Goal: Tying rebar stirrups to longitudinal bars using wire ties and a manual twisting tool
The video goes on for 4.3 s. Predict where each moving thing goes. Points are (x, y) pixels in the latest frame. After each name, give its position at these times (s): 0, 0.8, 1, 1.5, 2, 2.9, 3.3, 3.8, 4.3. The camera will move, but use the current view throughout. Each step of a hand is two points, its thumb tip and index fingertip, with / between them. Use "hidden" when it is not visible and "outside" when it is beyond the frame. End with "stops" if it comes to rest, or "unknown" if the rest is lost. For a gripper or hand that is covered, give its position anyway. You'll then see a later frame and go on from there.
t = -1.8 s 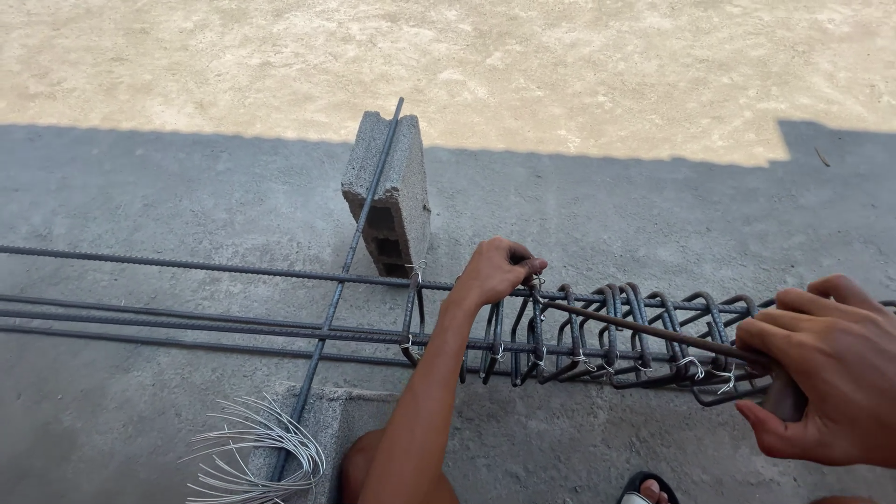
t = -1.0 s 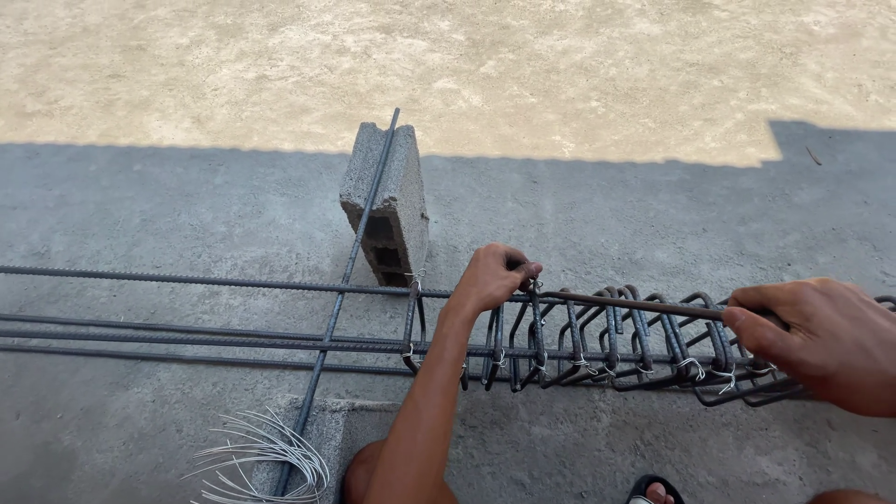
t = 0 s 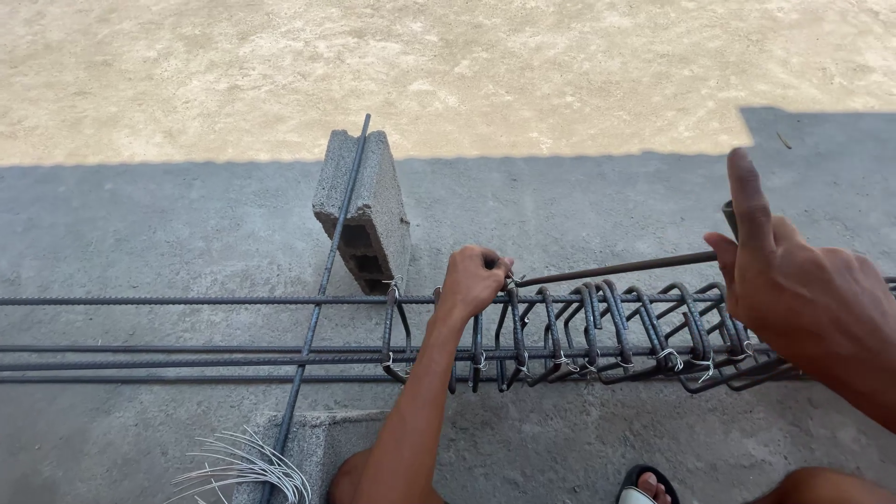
metal T-handle hook twisting tool: (637, 266) (641, 279) (633, 295) (652, 323) (652, 273) (650, 320) (723, 295) (690, 281) (660, 324)
left hand: (506, 261)/(506, 271) (505, 262)/(502, 277) (506, 261)/(502, 278) (501, 264)/(500, 279) (511, 272)/(507, 279) (528, 304)/(512, 281) (530, 309)/(506, 288) (511, 290)/(491, 283) (517, 294)/(488, 284)
right hand: (712, 249)/(740, 172) (760, 269)/(746, 258) (737, 322)/(730, 288) (725, 340)/(750, 379) (723, 221)/(721, 256) (725, 359)/(754, 346) (796, 313)/(814, 342) (768, 290)/(755, 337) (719, 355)/(752, 370)

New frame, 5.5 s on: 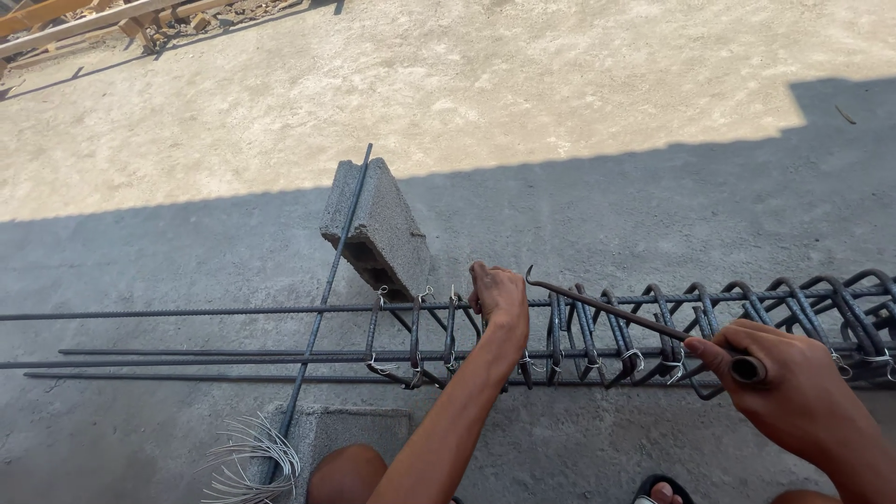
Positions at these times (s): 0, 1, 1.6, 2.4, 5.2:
left hand: (491, 301)/(487, 303) (474, 316)/(488, 300) (494, 310)/(479, 301) (491, 293)/(491, 291) (284, 491)/(281, 488)

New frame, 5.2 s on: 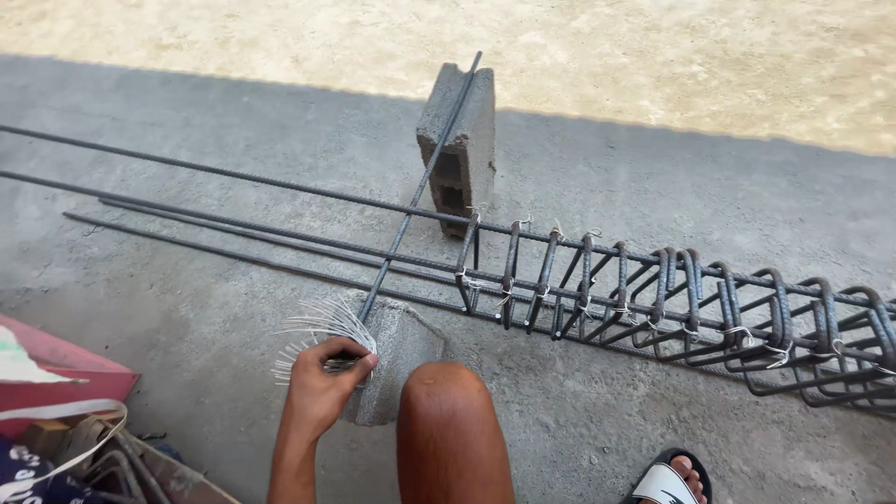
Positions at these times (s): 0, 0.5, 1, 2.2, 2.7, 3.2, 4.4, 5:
single silver tie wire: hidden hidden (334, 243) hidden (603, 297) (607, 300) (601, 270) (617, 242)
left hand: (372, 364)/(368, 362) (343, 331)/(340, 339) (333, 256)/(329, 265) (593, 237)/(606, 259) (564, 222)/(574, 258) (545, 236)/(566, 265) (590, 241)/(587, 247) (606, 228)/(599, 230)

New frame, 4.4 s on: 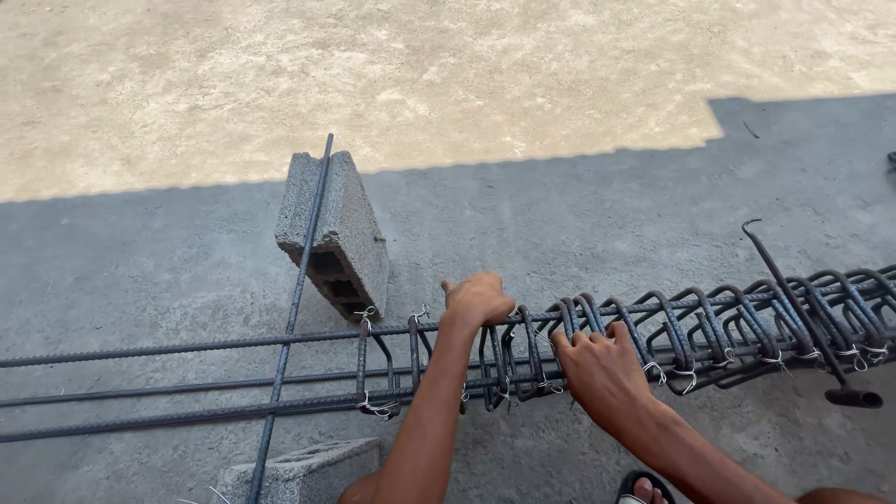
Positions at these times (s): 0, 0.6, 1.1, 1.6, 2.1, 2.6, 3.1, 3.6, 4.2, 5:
single silver tie wire: (510, 332) (518, 303) (523, 308) (517, 301) (518, 296) (523, 302) (521, 305) (519, 298) (524, 306) (530, 282)
left hand: (492, 305)/(492, 309) (504, 291)/(499, 292) (518, 297)/(516, 300) (511, 312)/(523, 298) (514, 315)/(523, 298) (518, 312)/(519, 299) (521, 319)/(525, 303) (519, 316)/(524, 300) (520, 316)/(524, 304) (512, 299)/(526, 299)
right hand: (573, 361)/(566, 337) (566, 317)/(556, 317) (545, 276)/(546, 286) (552, 288)/(551, 292) (544, 296)/(549, 294) (541, 296)/(550, 292) (540, 302)/(552, 297) (546, 299)/(554, 297) (531, 293)/(532, 273) (532, 286)/(526, 289)

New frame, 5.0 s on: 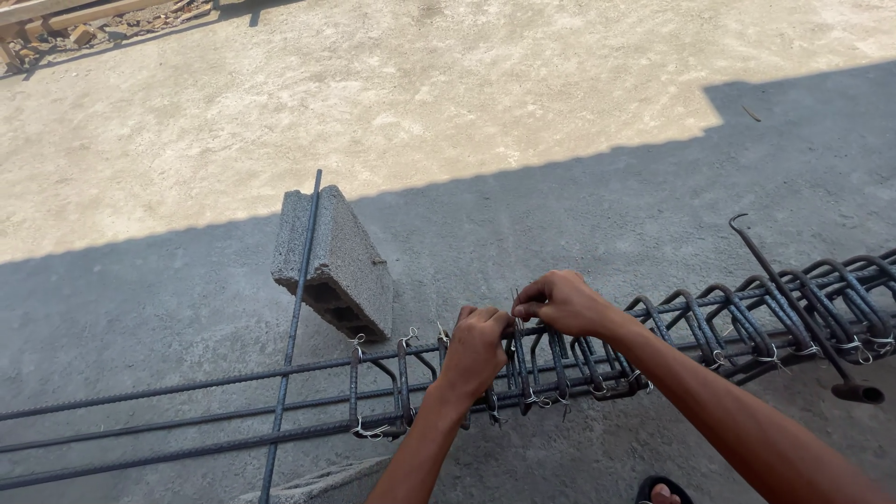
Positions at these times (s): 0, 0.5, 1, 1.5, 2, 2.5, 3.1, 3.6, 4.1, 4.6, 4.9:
metal T-handle hook twisting tool: (792, 302) (792, 302) (792, 302) (776, 306) (734, 316) (621, 394) (601, 398) (581, 351) (595, 369) (618, 330) (629, 305)
single silver tie wire: (517, 308) (513, 318) (509, 328) (505, 332) (505, 332) (506, 325) (507, 326) (512, 327) (508, 327) stops
left hand: (500, 327)/(513, 327) (503, 326)/(515, 326) (506, 332)/(508, 314) (503, 331)/(492, 322) (506, 341)/(504, 328) (510, 336)/(504, 319) (503, 333)/(498, 323) (502, 332)/(496, 324) (507, 330)/(496, 323) (515, 347)/(499, 319) (513, 330)/(494, 324)
right hand: (519, 312)/(514, 315) (509, 304)/(500, 308) (622, 318)/(608, 290) (812, 383)/(820, 341) (830, 390)/(800, 357) (707, 447)/(680, 435) (701, 498)/(637, 413) (649, 391)/(626, 329) (680, 438)/(637, 387) (693, 282)/(704, 277) (704, 246)/(719, 269)

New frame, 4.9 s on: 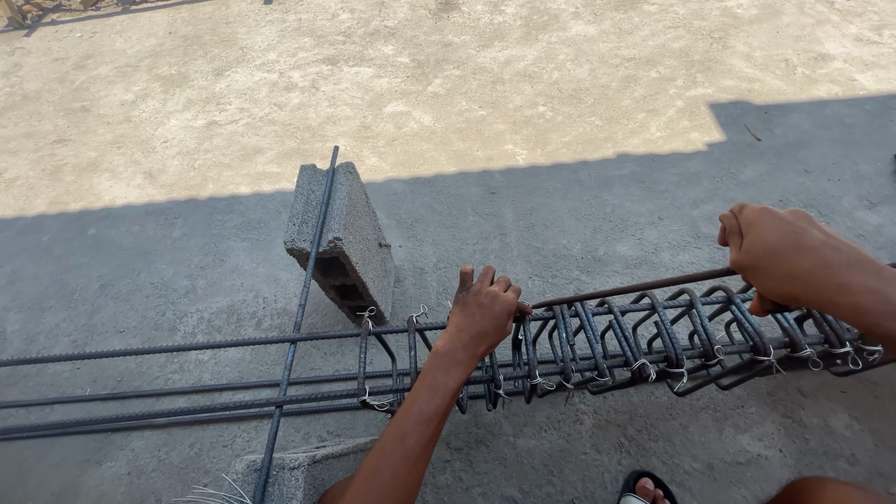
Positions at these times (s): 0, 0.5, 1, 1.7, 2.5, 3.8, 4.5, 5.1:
metal T-handle hook twisting tool: (647, 286) (645, 354) (634, 339) (628, 329) (598, 263) (644, 297) (611, 320) (640, 294)
left hand: (528, 307)/(509, 301) (526, 300)/(505, 311) (501, 301)/(513, 303) (501, 295)/(509, 300) (507, 312)/(508, 313) (507, 331)/(515, 318) (509, 312)/(512, 312) (515, 319)/(516, 326)
right hand: (723, 234)/(735, 258) (762, 463)/(752, 381) (707, 404)/(704, 359) (688, 380)/(700, 351) (636, 238)/(660, 218) (755, 324)/(728, 271) (707, 294)/(699, 293) (690, 281)/(741, 317)

